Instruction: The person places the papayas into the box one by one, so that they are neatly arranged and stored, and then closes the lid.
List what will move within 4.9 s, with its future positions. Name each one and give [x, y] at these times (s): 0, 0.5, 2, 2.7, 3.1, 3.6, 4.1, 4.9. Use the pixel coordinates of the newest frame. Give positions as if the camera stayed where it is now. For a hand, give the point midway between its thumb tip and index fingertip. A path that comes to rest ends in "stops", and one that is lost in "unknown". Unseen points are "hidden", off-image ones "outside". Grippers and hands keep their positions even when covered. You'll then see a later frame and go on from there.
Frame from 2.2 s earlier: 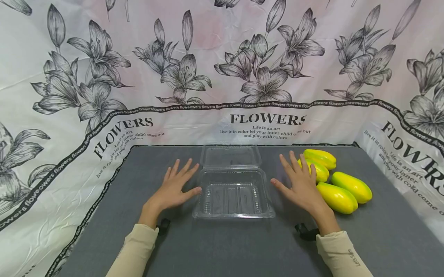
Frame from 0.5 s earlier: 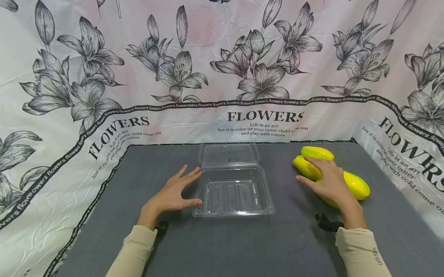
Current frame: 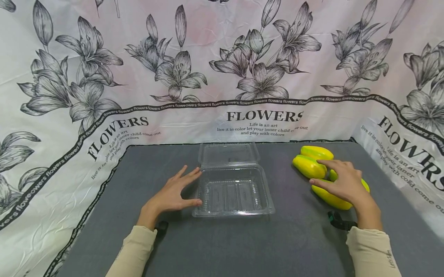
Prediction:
yellow-green papaya: [332, 195] [332, 195] [329, 193] [324, 195] [312, 186] [291, 177] [274, 170] [244, 168]
right hand: [315, 170] [318, 173] [325, 190] [321, 188] [312, 180] [291, 173] [274, 166] [245, 166]

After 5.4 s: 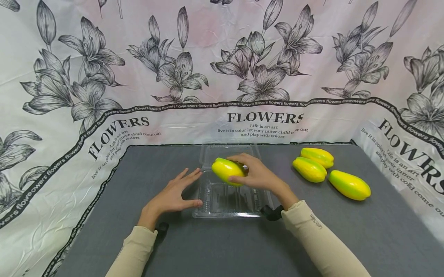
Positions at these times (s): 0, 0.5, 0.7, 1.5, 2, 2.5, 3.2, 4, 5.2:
yellow-green papaya: [229, 172] [221, 175] [219, 176] [215, 181] stops
right hand: [231, 169] [223, 173] [222, 174] [218, 178] [218, 179] [219, 178] [225, 177] [247, 173] [300, 160]

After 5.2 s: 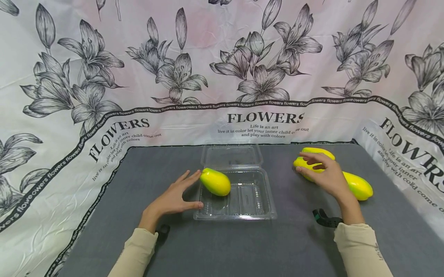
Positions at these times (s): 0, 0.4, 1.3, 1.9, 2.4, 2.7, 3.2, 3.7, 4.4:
yellow-green papaya: [356, 186] [356, 186] [356, 186] [356, 186] [350, 186] [350, 187] [353, 177] [340, 166] [312, 165]
right hand: [300, 160] [326, 160] [350, 169] [349, 173] [348, 176] [350, 177] [353, 168] [339, 159] [313, 157]

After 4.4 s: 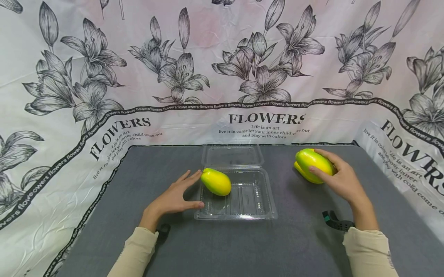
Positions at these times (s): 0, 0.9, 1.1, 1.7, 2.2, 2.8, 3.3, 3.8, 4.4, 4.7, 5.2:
yellow-green papaya: [315, 165] [282, 172] [278, 174] [260, 180] [246, 183] [226, 189] [217, 197] [218, 201] stops
right hand: [314, 158] [281, 168] [276, 170] [260, 177] [246, 179] [227, 187] [219, 196] [219, 199] [218, 200] [218, 199] [227, 190]

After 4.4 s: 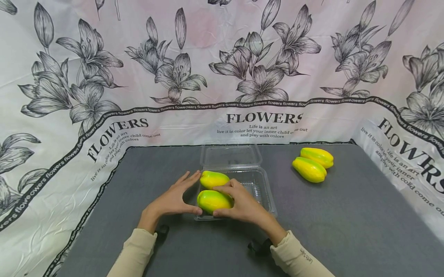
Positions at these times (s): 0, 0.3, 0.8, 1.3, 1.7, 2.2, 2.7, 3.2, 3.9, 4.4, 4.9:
right hand: [216, 200] [216, 199] [225, 190] [241, 179] [257, 169] [284, 159] [302, 158] [309, 161] [310, 163] [307, 164] [306, 165]

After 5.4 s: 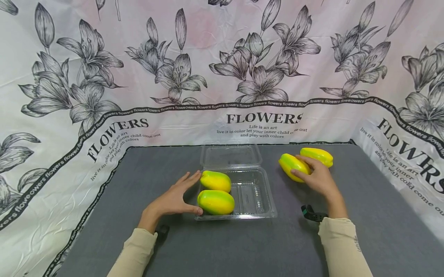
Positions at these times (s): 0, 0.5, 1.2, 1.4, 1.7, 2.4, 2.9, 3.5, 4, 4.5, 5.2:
yellow-green papaya: [295, 168] [283, 164] [267, 165] [260, 168] [251, 174] [251, 177] [250, 176] [246, 182] stops
right hand: [297, 163] [285, 161] [269, 163] [263, 166] [256, 172] [256, 175] [255, 174] [250, 179] [250, 181] [251, 180] [275, 166]

